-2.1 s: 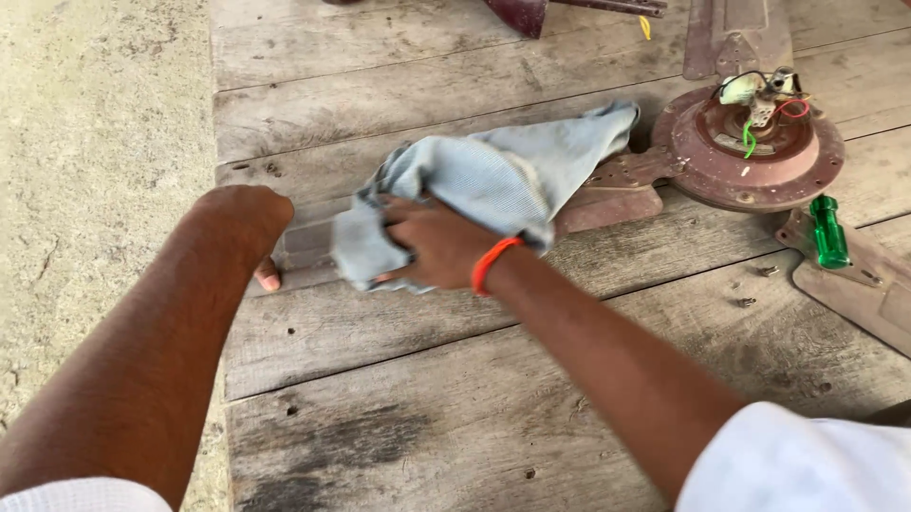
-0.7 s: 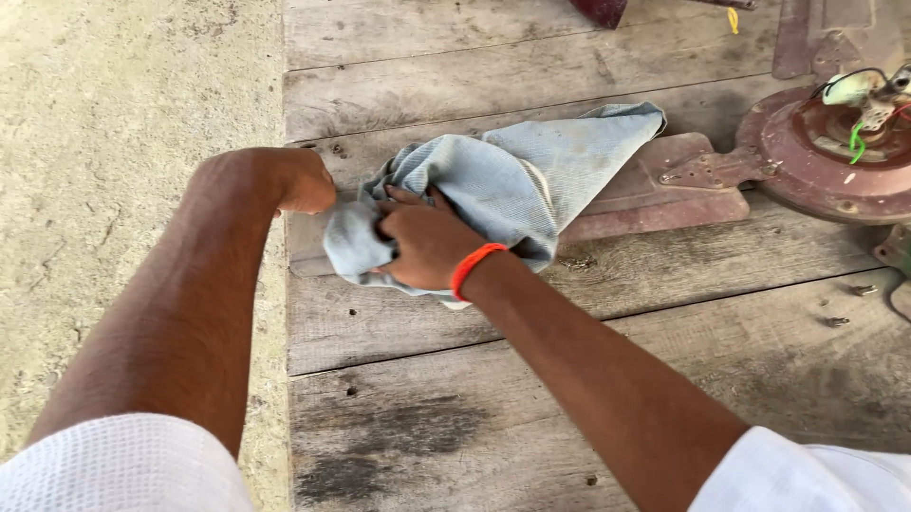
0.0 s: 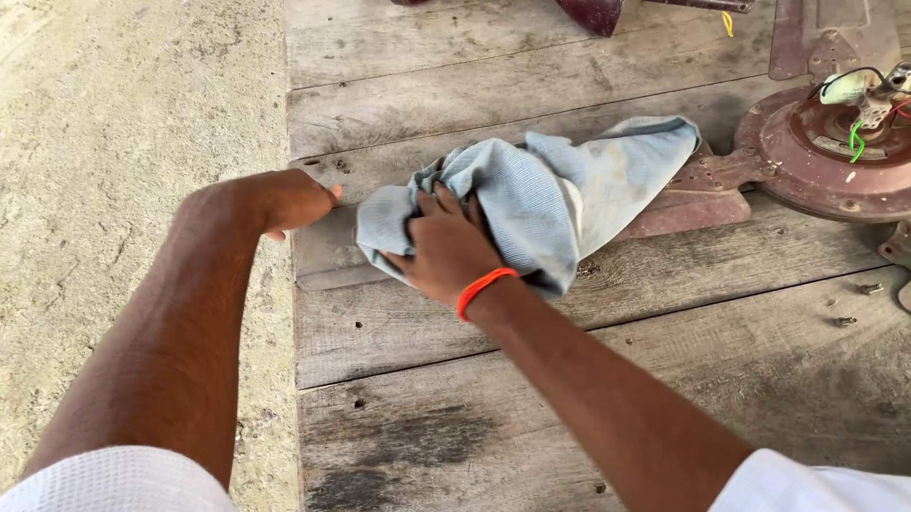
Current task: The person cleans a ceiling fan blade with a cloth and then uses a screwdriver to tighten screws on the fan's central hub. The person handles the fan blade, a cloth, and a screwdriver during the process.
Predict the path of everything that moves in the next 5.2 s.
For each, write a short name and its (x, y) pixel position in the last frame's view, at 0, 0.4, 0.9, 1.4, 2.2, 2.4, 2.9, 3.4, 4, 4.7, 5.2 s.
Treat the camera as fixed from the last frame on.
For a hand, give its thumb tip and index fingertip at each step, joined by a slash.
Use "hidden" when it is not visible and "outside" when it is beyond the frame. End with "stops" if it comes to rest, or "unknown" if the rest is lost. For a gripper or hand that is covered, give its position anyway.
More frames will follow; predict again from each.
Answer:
light blue cloth: (524, 203) (466, 223) (469, 215) (429, 207) (444, 203) (441, 201) (436, 194) (402, 217) (427, 226) (413, 239) (368, 260)
left hand: (337, 198)/(320, 211) (343, 175)/(313, 191) (335, 161)/(311, 206) (333, 160)/(317, 203) (332, 156)/(312, 191) (331, 158)/(310, 187) (332, 155)/(313, 190) (355, 158)/(321, 183) (341, 140)/(321, 183) (422, 191)/(392, 153) (374, 321)/(414, 262)
right hand: (389, 260)/(422, 242) (315, 290)/(349, 276) (329, 289)/(343, 257) (323, 273)/(298, 250) (345, 264)/(335, 265) (337, 244)/(316, 235) (330, 244)/(315, 236) (323, 349)/(314, 330) (327, 278)/(320, 245) (342, 331)/(347, 307) (500, 210)/(491, 200)

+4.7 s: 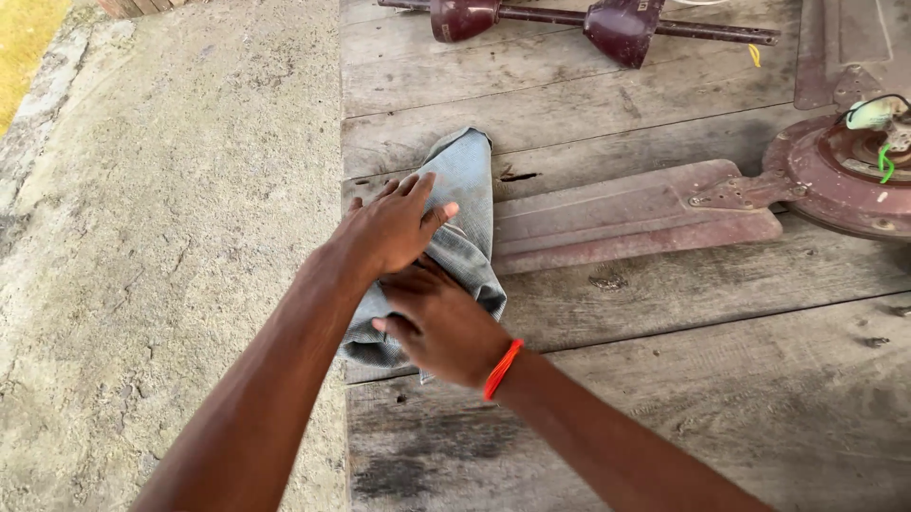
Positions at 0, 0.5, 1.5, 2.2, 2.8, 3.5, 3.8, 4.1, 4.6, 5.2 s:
light blue cloth: (444, 247) (404, 268) (164, 302) (339, 279) (511, 265) (577, 232) (654, 216) (534, 261) (561, 252) (692, 250)
left hand: (453, 205)/(427, 172) (407, 324)/(444, 270) (216, 292)/(221, 235) (331, 254)/(369, 214) (528, 220)/(516, 177) (481, 245)/(465, 204) (438, 251)/(452, 210) (458, 205)/(438, 174) (482, 237)/(454, 189) (604, 225)/(577, 171)
right hand: (380, 328)/(384, 307) (523, 222)/(516, 214) (517, 231)/(527, 247) (523, 218)/(534, 250) (540, 203)/(571, 169) (621, 208)/(603, 188) (700, 216)/(691, 210) (546, 263)/(534, 228) (595, 246)/(573, 232) (744, 267)/(711, 232)

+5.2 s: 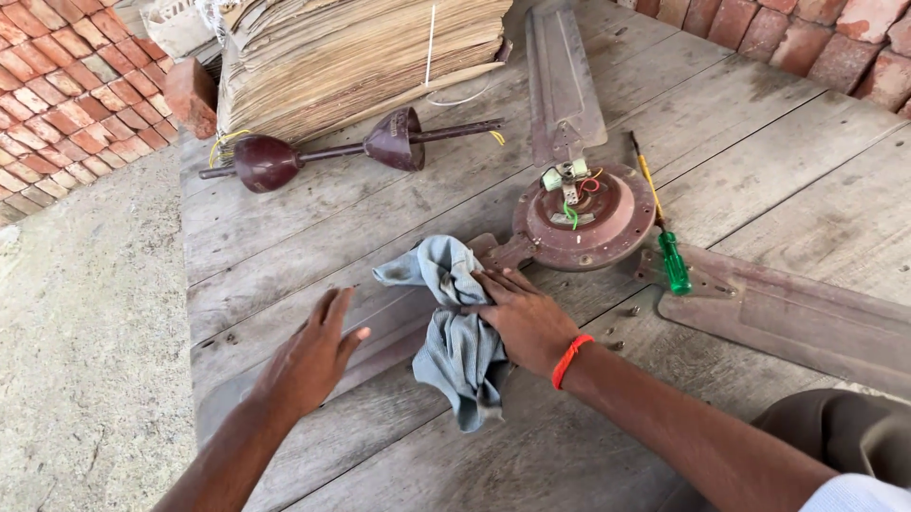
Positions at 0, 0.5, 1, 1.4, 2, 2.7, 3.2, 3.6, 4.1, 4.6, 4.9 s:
light blue cloth: (453, 324) (477, 338) (476, 339) (487, 357) (404, 172) (401, 194) stops
maroon ceiling fan: (584, 215) (584, 215) (584, 215) (584, 215) (584, 215) (584, 215) (579, 211) (582, 219) (585, 204) (589, 197) (592, 198)
left hand: (365, 332)/(343, 287) (497, 370)/(503, 276) (503, 383)/(524, 306) (508, 379)/(519, 308) (383, 202)/(374, 161) (466, 343)/(431, 258) (465, 340)/(433, 250) (460, 345)/(431, 252) (461, 338)/(426, 236) stops
right hand: (498, 326)/(463, 305) (518, 346)/(495, 329) (554, 354)/(511, 334) (538, 394)/(528, 299) (546, 323)/(542, 282) (572, 285)/(572, 277) (597, 213)/(601, 231) (605, 225)/(599, 227) (615, 215)/(601, 213) (624, 214)/(608, 214) (626, 214)/(613, 214)

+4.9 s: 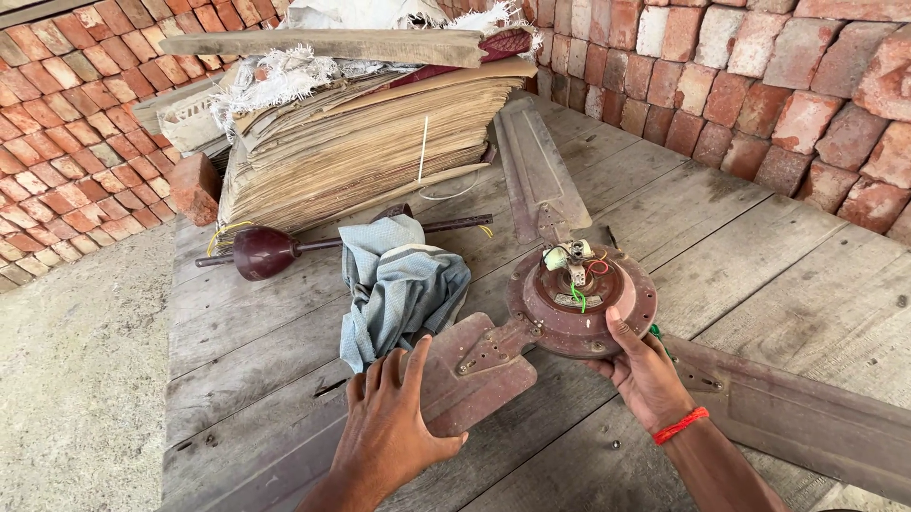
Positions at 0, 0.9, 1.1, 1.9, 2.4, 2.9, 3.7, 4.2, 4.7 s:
maroon ceiling fan: (582, 299) (583, 295) (574, 301) (559, 302) (551, 315) (544, 318) stops
green-handled screwdriver with yellow shaft: (653, 329) (653, 329) (653, 329) (653, 329) (653, 329) (653, 329) (645, 307) (661, 272) (523, 303)
left hand: (462, 448)/(422, 332) (455, 442)/(414, 335) (451, 449)/(410, 341) (456, 463)/(410, 359) (458, 469)/(414, 366) (454, 476)/(406, 373) (477, 455)/(475, 373) (471, 452)/(485, 384) (436, 354)/(408, 328)
right hand: (616, 315)/(602, 310) (615, 315)/(600, 313) (606, 322)/(589, 317) (593, 321)/(578, 320) (579, 331)/(578, 356) (583, 349)/(595, 366) (654, 337)/(664, 317) (678, 309)/(691, 293) (546, 251)/(582, 189)

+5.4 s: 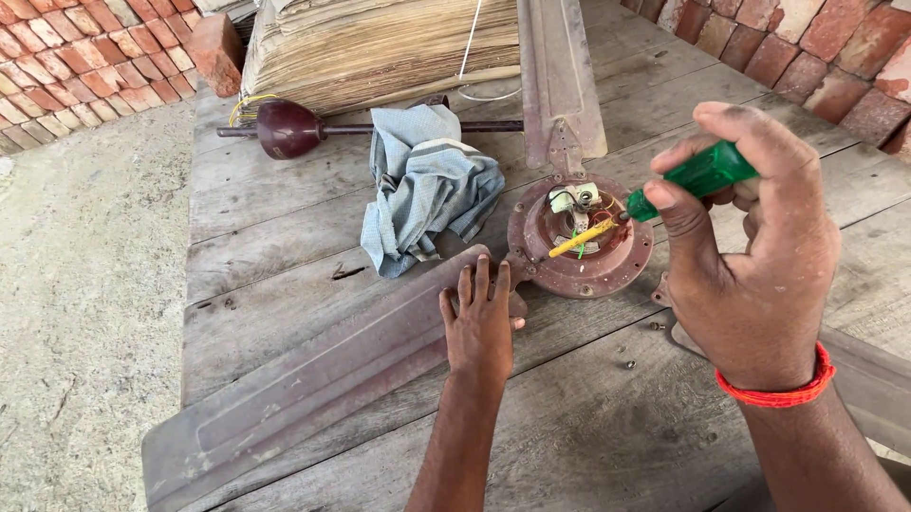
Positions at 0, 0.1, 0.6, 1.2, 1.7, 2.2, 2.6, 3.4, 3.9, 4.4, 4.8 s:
green-handled screwdriver with yellow shaft: (623, 218) (620, 222) (639, 213) (624, 194) (531, 173) (487, 209) (548, 173) (521, 170) (518, 176) (510, 155) (539, 159)
left hand: (522, 327)/(503, 265) (522, 325)/(503, 263) (522, 324)/(504, 260) (519, 324)/(504, 260) (518, 325)/(505, 259) (523, 318)/(507, 254) (551, 340)/(498, 248) (547, 333)/(495, 246) stops
right hand: (648, 184)/(711, 131) (645, 193)/(709, 134) (673, 193)/(741, 128) (644, 158)/(676, 91) outside/(540, 59) outside/(468, 91) (571, 4)/(565, 71) outside/(550, 65) outside/(561, 76) outside/(519, 39) outside/(591, 45)

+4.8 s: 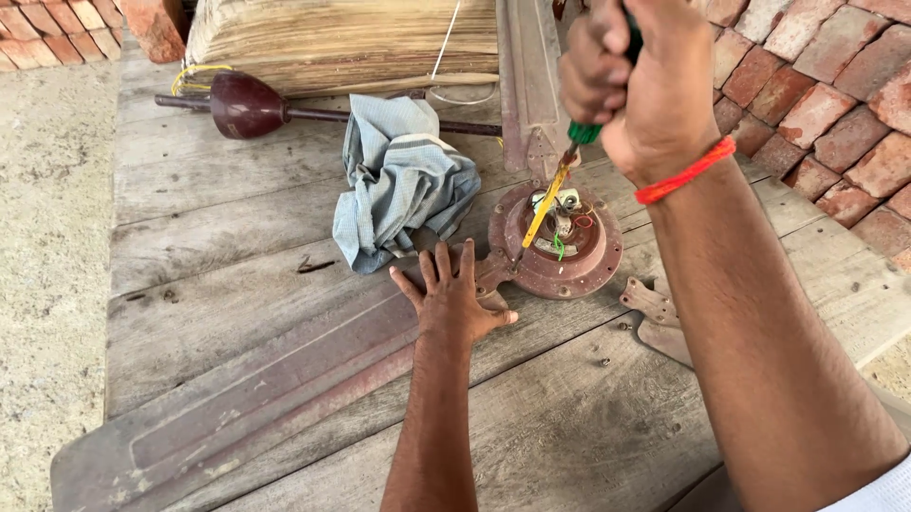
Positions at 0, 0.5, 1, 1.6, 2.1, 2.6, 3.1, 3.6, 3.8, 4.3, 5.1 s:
green-handled screwdriver with yellow shaft: (571, 154) (592, 141) (579, 153) (588, 139) (538, 150) (558, 139) (583, 145) (560, 141) (544, 151) (550, 126) (551, 152)
left hand: (518, 328)/(469, 243) (517, 326)/(468, 242) (518, 325)/(469, 242) (517, 325)/(469, 241) (519, 327)/(471, 243) (518, 326)/(470, 242) (522, 315)/(468, 244) stops
right hand: outside/(632, 56) outside/(615, 20) outside/(624, 59) outside/(607, 9) outside/(532, 48) outside/(559, 22) outside/(611, 35) outside/(576, 45) outside/(556, 59) outside/(585, 46) outside/(578, 81)

